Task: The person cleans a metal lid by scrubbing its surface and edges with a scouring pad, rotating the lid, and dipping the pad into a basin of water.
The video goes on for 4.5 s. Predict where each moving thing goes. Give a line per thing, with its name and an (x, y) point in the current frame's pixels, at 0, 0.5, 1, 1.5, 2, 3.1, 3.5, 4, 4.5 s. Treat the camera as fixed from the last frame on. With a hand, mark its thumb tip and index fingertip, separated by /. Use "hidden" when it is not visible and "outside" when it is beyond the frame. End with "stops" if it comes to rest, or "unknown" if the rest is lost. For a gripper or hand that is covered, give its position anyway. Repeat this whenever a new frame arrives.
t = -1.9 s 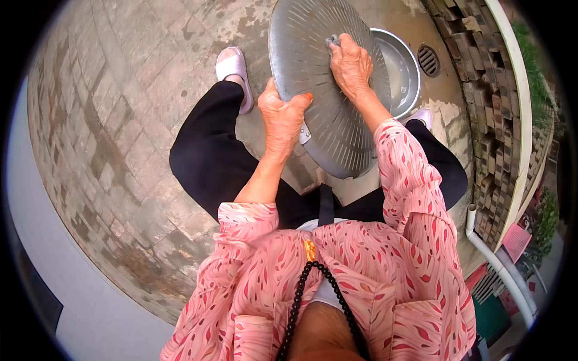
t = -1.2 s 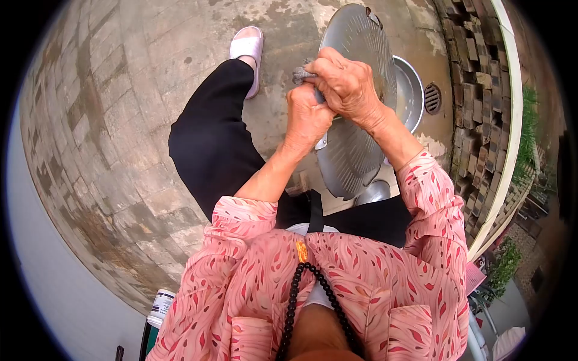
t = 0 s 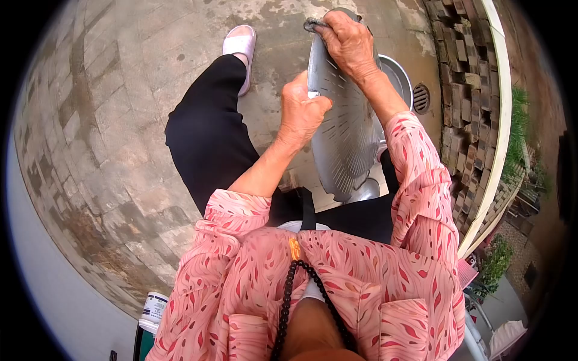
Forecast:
round slotted metal lid: (346, 106) (352, 92) (354, 91) (344, 87) (347, 86) (350, 94) (353, 99) (357, 96) (363, 102)
grey scouring pad: (314, 25) outside (300, 36) (316, 6) (337, 20) (356, 55) (342, 63) (362, 47) (351, 63)
left hand: (328, 98)/(327, 89) (328, 102)/(329, 84) (335, 87)/(334, 78) (332, 89)/(331, 78) (333, 89)/(332, 75) (327, 92)/(326, 80) (332, 94)/(331, 81) (332, 96)/(332, 84) (331, 87)/(328, 82)
right hand: (318, 32)/(326, 29) outside (305, 28)/(317, 25) (321, 3)/(330, 1) (340, 25)/(344, 15) (352, 64)/(357, 61) (344, 67)/(346, 65) (357, 53)/(360, 51) (351, 72)/(357, 71)

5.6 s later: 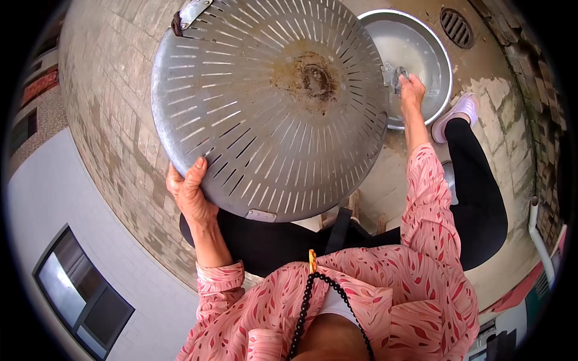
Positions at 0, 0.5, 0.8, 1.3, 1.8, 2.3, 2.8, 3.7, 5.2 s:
round slotted metal lid: (271, 104) (284, 128) (290, 137) (288, 142) (295, 150) (298, 148) (295, 142) (295, 150) (296, 162)
grey scouring pad: (398, 79) (320, 76) (262, 108) (320, 68) (221, 118) (307, 131) (293, 163) (313, 160) (282, 149)
left hand: (201, 158)/(192, 140) (214, 142)/(217, 139) (217, 149)/(224, 141) (219, 153)/(226, 142) (224, 153)/(231, 145) (226, 157)/(233, 147) (228, 157)/(235, 148) (235, 157)/(239, 153) (267, 183)/(265, 170)
right hand: (399, 76)/(402, 76) (313, 83)/(317, 81) (271, 112)/(277, 109) (310, 74)/(316, 73) (243, 110)/(248, 107) (307, 142)/(309, 139) (308, 162)/(313, 165) (312, 172)/(313, 168) (291, 151)/(297, 145)

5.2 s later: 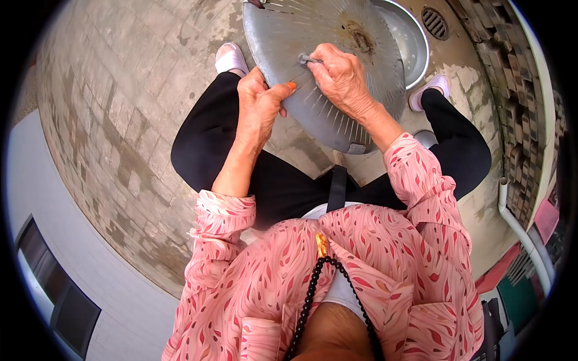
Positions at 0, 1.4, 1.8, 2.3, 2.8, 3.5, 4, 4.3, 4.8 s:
round slotted metal lid: (325, 65) (320, 64) (316, 66) (323, 66) (316, 62) (310, 63) (313, 61) (314, 65) (304, 72)
grey scouring pad: (307, 60) (319, 45) (320, 33) (292, 67) (322, 27) (235, 5) (255, 63) (248, 36) (236, 39)
left hand: (293, 84)/(290, 74) (298, 75)/(292, 68) (294, 83)/(292, 68) (301, 87)/(292, 73) (300, 88)/(293, 70) (298, 86)/(291, 67) (296, 88)/(290, 74) (296, 85)/(283, 62) (285, 72)/(271, 54)
right hand: (316, 61)/(321, 57) (319, 46)/(321, 41) (320, 43)/(322, 37) (305, 69)/(304, 60) (322, 35)/(321, 30) (253, 4)/(240, 2) (270, 54)/(252, 51) (264, 35)/(247, 29) (251, 38)/(238, 31)

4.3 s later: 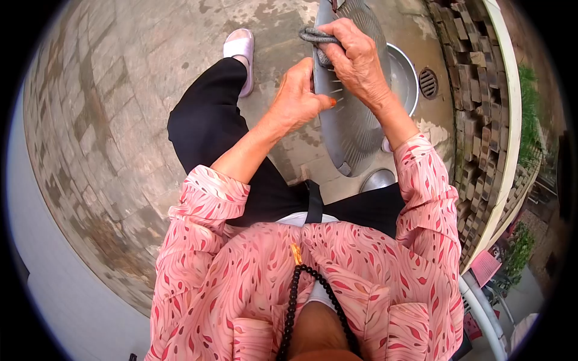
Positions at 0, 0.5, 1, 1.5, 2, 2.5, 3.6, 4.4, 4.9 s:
round slotted metal lid: (352, 88) (345, 91) (348, 101) (350, 91) (353, 93) (355, 102) (360, 102) (352, 98) (352, 93)
grey scouring pad: (318, 38) (310, 34) (307, 36) (344, 79) (357, 97) (357, 70) (334, 104) (351, 93) (377, 81)
left hand: (329, 98)/(327, 74) (328, 83)/(324, 63) (332, 80)/(322, 66) (324, 72)/(317, 64) (319, 89)/(321, 83) (332, 116)/(329, 113) (330, 84)/(327, 102) (318, 88)/(312, 89) (312, 86)/(301, 80)
right hand: (332, 45)/(321, 31) (323, 41)/(316, 29) (315, 38)/(317, 26) (346, 84)/(349, 77) (360, 106)/(363, 97) (358, 77)/(358, 68) (350, 111)/(352, 101) (359, 103)/(361, 94) (378, 87)/(381, 83)

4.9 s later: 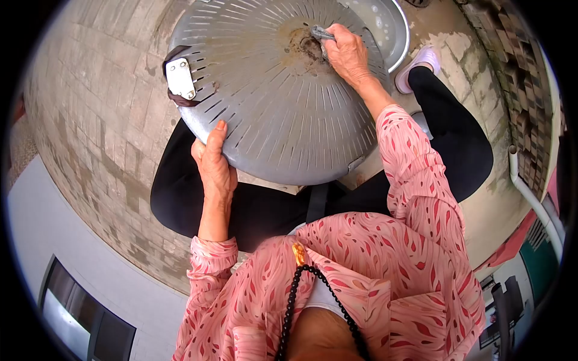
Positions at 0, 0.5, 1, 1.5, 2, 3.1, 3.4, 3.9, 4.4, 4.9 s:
round slotted metal lid: (280, 83) (254, 66) (246, 82) (247, 88) (248, 90) (255, 92) (254, 94) (251, 96) (240, 104) (232, 98)
grey scouring pad: (321, 34) (363, 39) (263, 49) (267, 53) (230, 59) (257, 54) (279, 50) (222, 93) (235, 74) (202, 54)
left hand: (218, 123)/(219, 113) (178, 124)/(171, 111) (185, 124)/(181, 114) (202, 117)/(200, 104) (208, 118)/(204, 105) (206, 120)/(204, 110) (205, 121)/(202, 111) (205, 122)/(204, 112) (201, 124)/(204, 118) (217, 125)/(203, 108)
right hand: (326, 41)/(328, 33) (362, 35)/(362, 36) (272, 55)/(270, 46) (269, 56)/(270, 43) (249, 57)/(248, 51) (268, 60)/(268, 55) (280, 55)/(280, 55) (247, 87)/(241, 82) (242, 78)/(237, 74) (208, 55)/(207, 48)

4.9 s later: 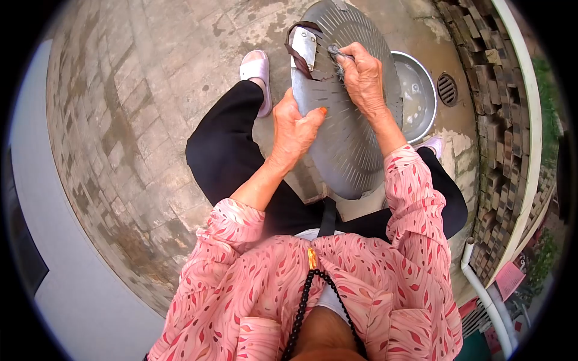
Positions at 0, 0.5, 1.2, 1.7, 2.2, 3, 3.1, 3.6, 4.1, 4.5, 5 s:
round slotted metal lid: (345, 101) (345, 105) (340, 106) (346, 110) (345, 109) (344, 108) (344, 109) (354, 118) (351, 114) (355, 114) (350, 116)
grey scouring pad: (336, 55) (326, 85) (337, 96) (298, 39) (292, 71) (342, 70) (343, 77) (316, 81) (342, 80) (319, 84) (340, 80)
left hand: (320, 111)/(312, 91) (301, 97)/(297, 65) (308, 102)/(301, 76) (323, 102)/(319, 87) (320, 102)/(315, 89) (316, 100)/(312, 87) (313, 98)/(310, 86) (309, 79)/(312, 81) (308, 88)/(313, 96) (310, 90)/(315, 101) (305, 93)/(312, 103)
right hand: (339, 59)/(343, 55) (331, 86)/(334, 82) (337, 89)/(335, 84) (304, 40)/(302, 34) (300, 59)/(296, 55) (343, 72)/(344, 67) (347, 79)/(348, 75) (328, 86)/(330, 82) (338, 86)/(342, 82) (333, 90)/(338, 90) (338, 86)/(342, 85)

